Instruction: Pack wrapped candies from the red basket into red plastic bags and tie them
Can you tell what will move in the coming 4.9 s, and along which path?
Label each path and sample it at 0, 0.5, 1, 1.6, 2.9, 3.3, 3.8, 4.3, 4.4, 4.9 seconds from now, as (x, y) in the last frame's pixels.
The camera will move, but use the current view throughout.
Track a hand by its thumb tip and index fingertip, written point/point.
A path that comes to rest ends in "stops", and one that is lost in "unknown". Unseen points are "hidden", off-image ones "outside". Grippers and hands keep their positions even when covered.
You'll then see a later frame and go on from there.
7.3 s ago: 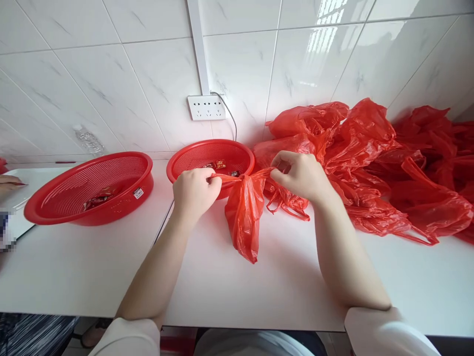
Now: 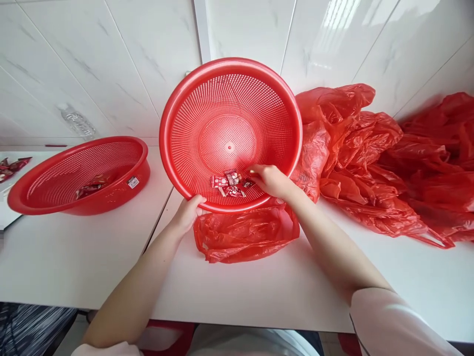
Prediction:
red and orange candy packet: (249, 176) (250, 235) (250, 235) (250, 235) (250, 235) (250, 235) (250, 235) (250, 235) (250, 235) hidden
small dark wrapped candy: hidden (242, 183) (249, 182) (245, 241) hidden hidden hidden hidden hidden hidden
red and white candy packet: (234, 191) (234, 191) (234, 191) (230, 191) (242, 218) stops
dark red candy packet: (233, 178) (233, 178) (233, 178) (233, 178) (236, 182) (241, 184) (242, 206) (235, 229) stops
small orange-red wrapped candy: hidden hidden hidden hidden hidden hidden hidden (246, 186) (249, 189) (247, 238)
red and white candy packet: (220, 182) (220, 182) (220, 182) (220, 182) (220, 182) (220, 182) (220, 182) (220, 182) (220, 182) (230, 188)
right hand: (253, 178)/(246, 174) (250, 187)/(242, 184) (249, 182)/(240, 176) (235, 198)/(228, 189) (240, 191)/(232, 178) (241, 186)/(237, 188) (242, 193)/(240, 197) (248, 185)/(245, 190) (248, 186)/(247, 191) (235, 194)/(228, 184)

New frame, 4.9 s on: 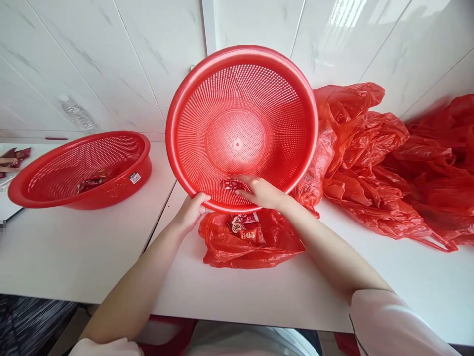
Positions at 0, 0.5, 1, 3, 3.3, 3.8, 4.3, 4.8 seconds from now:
red plastic bag: (250, 241) (250, 241) (250, 241) (250, 241) (250, 241) (247, 250) (274, 223) (247, 227)
red perforated plastic basket: (241, 132) (229, 126) (208, 124) (37, 243) (55, 208) (63, 166) stops
red perforated plastic basket: (84, 170) (84, 170) (84, 170) (216, 159) (218, 159) (216, 147) stops
red and white candy packet: (233, 185) (243, 189) (249, 222) (249, 222) (249, 222) (249, 222) hidden hidden
left hand: (211, 196)/(218, 192) (205, 192)/(205, 193) (196, 186)/(200, 182) outside (4, 192)/(12, 184) (217, 242)/(188, 257) (151, 134)/(160, 137) (272, 187)/(268, 184)
right hand: (237, 192)/(230, 181) (242, 187)/(235, 188) (256, 186)/(247, 174) (119, 236)/(137, 214) (121, 222)/(125, 187) (262, 216)/(264, 202) (410, 98)/(386, 110) (262, 187)/(251, 182)

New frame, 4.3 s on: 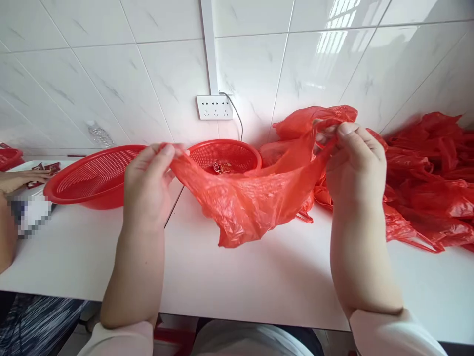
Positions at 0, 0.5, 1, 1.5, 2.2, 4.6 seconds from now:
red plastic bag: (248, 203) (237, 213) (235, 207) (241, 207) (248, 205) hidden
left hand: (175, 153)/(180, 155) (260, 190)/(258, 188) (244, 164)/(252, 169) (234, 178)/(251, 176) (209, 187)/(210, 190) (283, 327)/(298, 328)
right hand: (341, 128)/(329, 135) (250, 188)/(243, 185) (265, 178)/(261, 176) (255, 174)/(244, 158) (292, 179)/(280, 177) (338, 160)/(334, 156)

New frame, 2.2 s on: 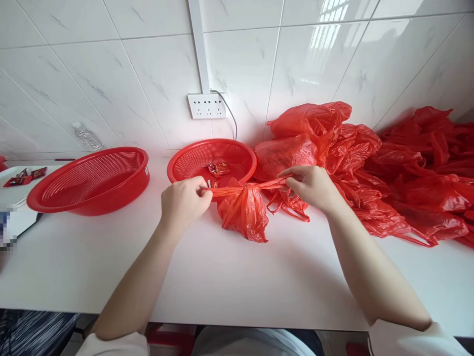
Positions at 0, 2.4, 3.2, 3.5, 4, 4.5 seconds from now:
red plastic bag: (355, 146) (353, 143) (330, 108) (331, 110) (315, 150) (315, 150)
red plastic bag: hidden hidden hidden hidden (359, 152) (460, 94)
left hand: (203, 192)/(204, 195) (282, 342)/(297, 343) (259, 280)/(270, 279) (259, 266)/(266, 266) (257, 262)/(265, 262) (258, 245)/(264, 245)
right hand: (288, 181)/(276, 178) (334, 158)/(329, 155) (368, 132)/(378, 115) (347, 141)/(347, 127) (339, 143)/(360, 131) outside

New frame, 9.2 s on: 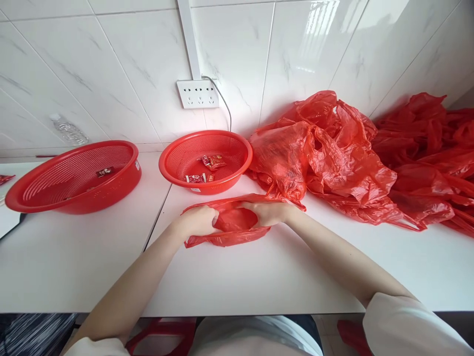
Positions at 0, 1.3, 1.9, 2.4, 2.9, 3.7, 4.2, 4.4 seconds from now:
red perforated plastic basket: (206, 162) (205, 160) (201, 134) (233, 136) (213, 144) (220, 143) stops
red and orange candy packet: (216, 161) (216, 161) (216, 161) (234, 185) (249, 181) (239, 229) stops
small orange-red wrapped candy: (210, 178) (210, 178) hidden hidden hidden (237, 188) (242, 208) (242, 225)
left hand: (222, 230)/(210, 228) (183, 189)/(187, 186) (192, 191)/(195, 185) (210, 200)/(213, 191) (200, 195)/(204, 185) (206, 198)/(211, 191) (204, 196)/(208, 191) (204, 196)/(209, 188)
right hand: (252, 227)/(236, 204) (253, 202)/(244, 195) (244, 198)/(235, 198) (231, 198)/(236, 168) (244, 177)/(241, 176) (238, 192)/(232, 185) (241, 187)/(236, 183) (238, 193)/(232, 194)

